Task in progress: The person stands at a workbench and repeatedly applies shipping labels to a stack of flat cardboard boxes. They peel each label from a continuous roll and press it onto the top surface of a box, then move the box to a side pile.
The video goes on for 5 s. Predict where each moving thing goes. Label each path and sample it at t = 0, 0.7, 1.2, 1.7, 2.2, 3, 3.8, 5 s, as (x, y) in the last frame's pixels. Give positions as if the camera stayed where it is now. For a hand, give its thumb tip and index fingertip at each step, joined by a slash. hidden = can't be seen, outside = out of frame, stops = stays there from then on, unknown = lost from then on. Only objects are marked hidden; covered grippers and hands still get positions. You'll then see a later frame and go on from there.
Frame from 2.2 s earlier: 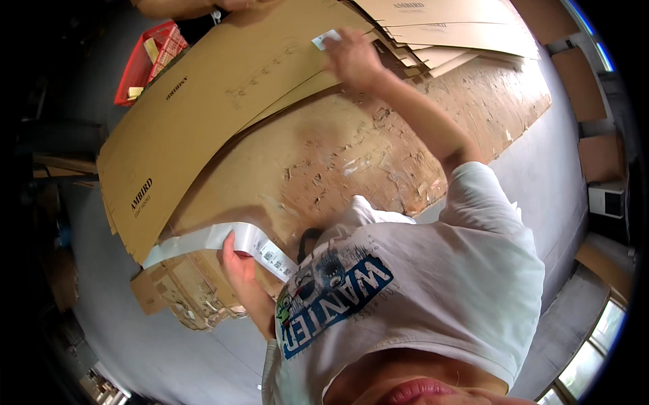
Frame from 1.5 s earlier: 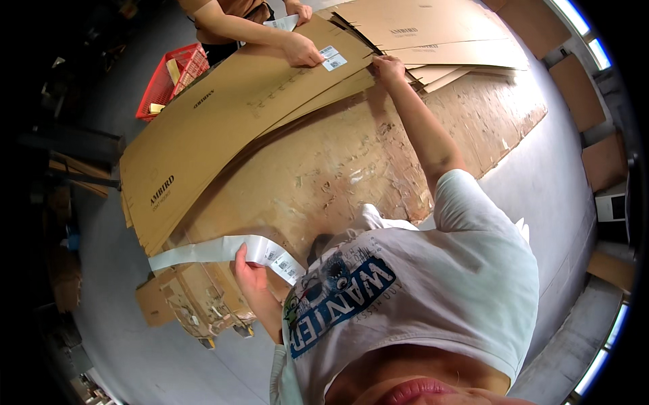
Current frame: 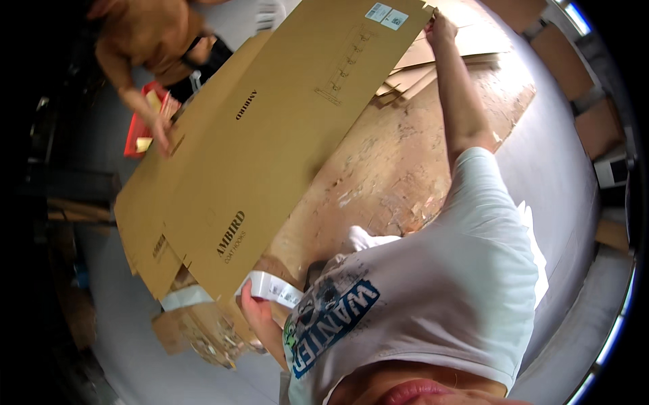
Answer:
white label strip: (262, 285) (272, 261) (238, 252) (241, 302) (257, 269) (244, 260) (248, 270) (257, 289)
flat AMBIRD cardboard box: (284, 137) (403, 39) (398, 38) (397, 35) (397, 35) (397, 35) (397, 35) hidden
white QR code label: hidden hidden hidden (253, 304) (261, 275) (294, 82) (292, 83) hidden
left hand: (246, 282)/(244, 275) (265, 260)/(262, 254) (231, 250)/(230, 242) (222, 299)/(224, 288) (245, 262)/(245, 254) (233, 257)/(230, 253) (235, 267)/(231, 261) (242, 279)/(245, 270)
right hand: (435, 12)/(427, 11) (411, 46)/(411, 45) (381, 78)/(387, 84) (253, 299)/(236, 293) (261, 265)/(256, 264) (293, 78)/(298, 70) (295, 87)/(299, 71) (261, 286)/(254, 283)

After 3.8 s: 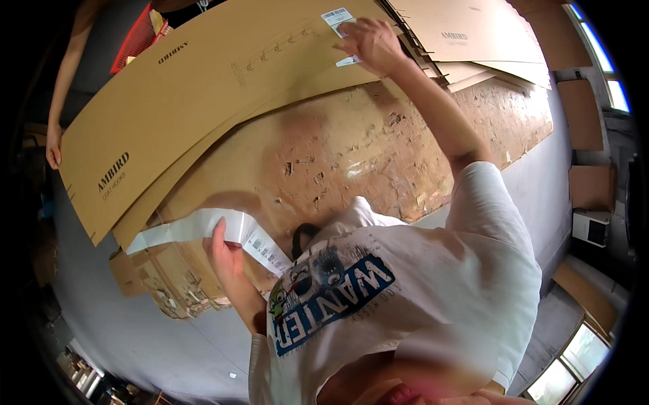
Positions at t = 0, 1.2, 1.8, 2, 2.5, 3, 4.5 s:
white label strip: (235, 225) (247, 252) (232, 225) (231, 215) (232, 213) (235, 214) (230, 229)
flat AMBIRD cardboard box: hidden (208, 92) (208, 92) (208, 92) (208, 92) (208, 92) (344, 45)
white QR code label: hidden (248, 254) (352, 25) (351, 28) (349, 30) (346, 33) (512, 18)
left hand: (222, 220)/(217, 211) (228, 237)/(234, 226) (222, 224)/(220, 215) (225, 213)/(223, 206) (226, 210)/(224, 203) (226, 210)/(224, 204) (221, 232)/(220, 227)
right hand: (348, 34)/(357, 19) (256, 254)/(249, 250) (356, 22)/(359, 20) (353, 25)/(357, 22) (351, 27)/(350, 20) (353, 25)/(363, 17) (520, 32)/(511, 30)

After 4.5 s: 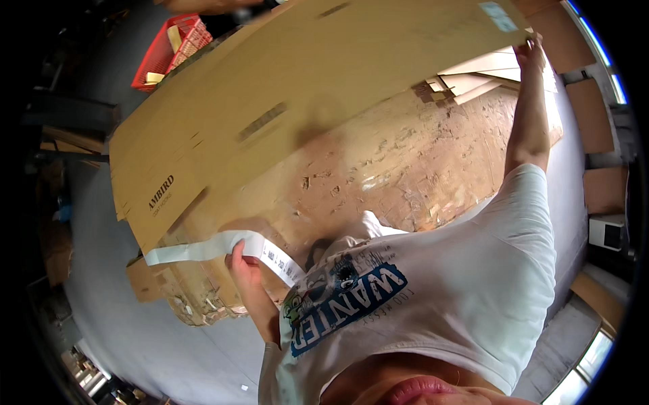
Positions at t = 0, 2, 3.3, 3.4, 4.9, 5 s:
white label strip: (247, 242) (263, 250) (257, 231) (256, 231) (250, 261) (248, 261)
flat AMBIRD cardboard box: (350, 66) (463, 39) (463, 39) (463, 39) hidden hidden
white QR code label: hidden (266, 253) (343, 48) (344, 47) hidden hidden
left hand: (239, 245)/(238, 241) (249, 239)/(252, 232) (244, 226)/(245, 220) (244, 227)/(244, 221) (237, 259)/(240, 246) (237, 259)/(241, 246)
right hand: (513, 36)/(505, 35) (273, 248)/(267, 246) (351, 45)/(363, 28) (355, 43)/(368, 26) (367, 106)/(379, 88) (373, 99)/(384, 83)

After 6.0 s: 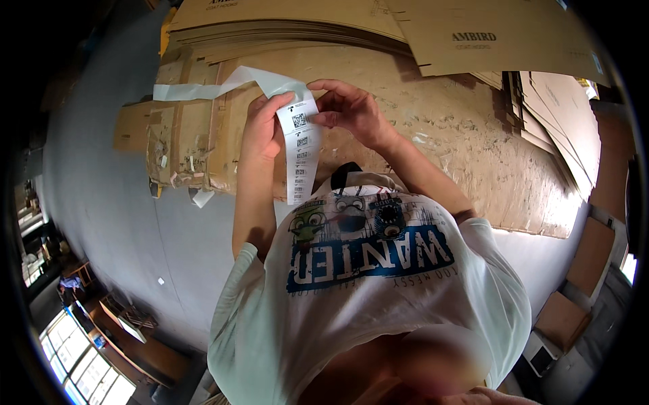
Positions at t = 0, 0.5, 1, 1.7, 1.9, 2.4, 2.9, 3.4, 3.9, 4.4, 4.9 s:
white label strip: (292, 104) (309, 119) (288, 103) (294, 104) (293, 104) (297, 103) (294, 107) (292, 110) (293, 114) (263, 107) (193, 65)
flat AMBIRD cardboard box: (274, 12) (274, 12) (274, 12) (274, 12) (274, 12) (274, 12) (274, 12) (274, 12) (274, 12) (274, 12) outside
white QR code label: (296, 116) (324, 109) (485, 40) (473, 44) stops
left hand: (287, 95)/(294, 90) (298, 103)/(301, 98) (283, 94)/(285, 90) (288, 96)/(289, 93) (288, 96)/(289, 93) (290, 94)/(292, 93) (287, 99)/(288, 96) (286, 103)/(287, 100) (285, 107)/(286, 107) (252, 97)/(264, 83) (173, 32)/(175, 32)
right hand: (319, 118)/(311, 89) (327, 114)/(324, 103) (468, 44)/(465, 40) (465, 46)/(471, 45) (466, 48)/(471, 46) (468, 48)/(471, 46) (461, 55)/(479, 49) (471, 71)/(500, 77) (480, 67)/(497, 78) (485, 78)/(490, 75) (476, 77)/(483, 84)

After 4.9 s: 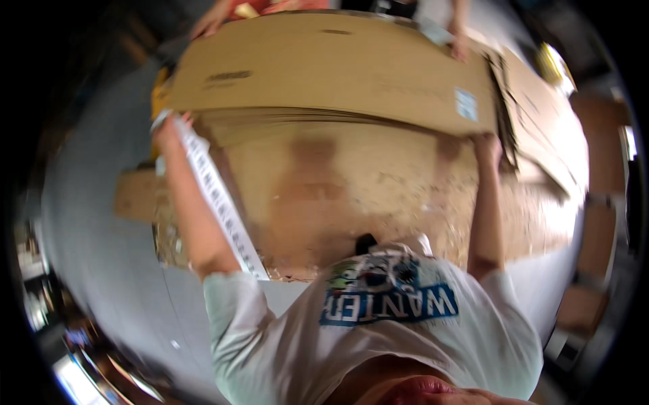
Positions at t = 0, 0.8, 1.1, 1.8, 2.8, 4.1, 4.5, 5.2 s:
white label strip: (195, 154) (170, 127) (183, 86) (399, 135) (424, 193) (356, 168) (353, 171) (346, 181)
flat AMBIRD cardboard box: (330, 69) (354, 60) (391, 32) (559, 132) stops
white QR code label: hidden hidden hidden hidden (466, 211) (449, 102) (452, 101) (458, 103)
left hand: (168, 118)/(170, 116) (155, 84)/(164, 71) (166, 48)/(181, 33) (414, 114)/(414, 93) (413, 171)/(409, 163) (352, 155)/(348, 151) (347, 158)/(344, 154) (343, 171)/(337, 161)
right hand: (470, 132)/(476, 135) (456, 135)/(449, 137) (449, 85)/(434, 79) (414, 175)/(400, 147) (448, 195)/(449, 186) (459, 101)/(464, 102) (464, 102)/(466, 104) (436, 124)/(444, 108)

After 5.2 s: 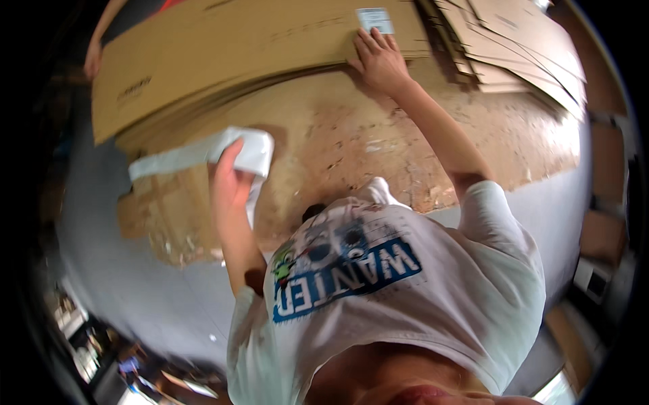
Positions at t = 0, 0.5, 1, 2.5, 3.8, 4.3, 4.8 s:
white label strip: (246, 148) (214, 206) (300, 180) (273, 146) (280, 144) (273, 151) (279, 154)
white QR code label: (378, 27) (412, 64) hidden hidden hidden hidden hidden
white QR code label: hidden (241, 222) (300, 194) (380, 29) (380, 30) (388, 32) (388, 32)
left hand: (237, 141)/(236, 132) (186, 193)/(193, 175) (284, 170)/(290, 166) (266, 148)/(269, 140) (271, 143)/(274, 139) (264, 149)/(263, 144) (270, 153)/(272, 148)
right hand: (353, 57)/(357, 37) (247, 218)/(218, 183) (307, 172)/(299, 160) (383, 25)/(390, 26) (384, 27)/(392, 30) (418, 42)/(437, 39) (414, 60)/(433, 52)

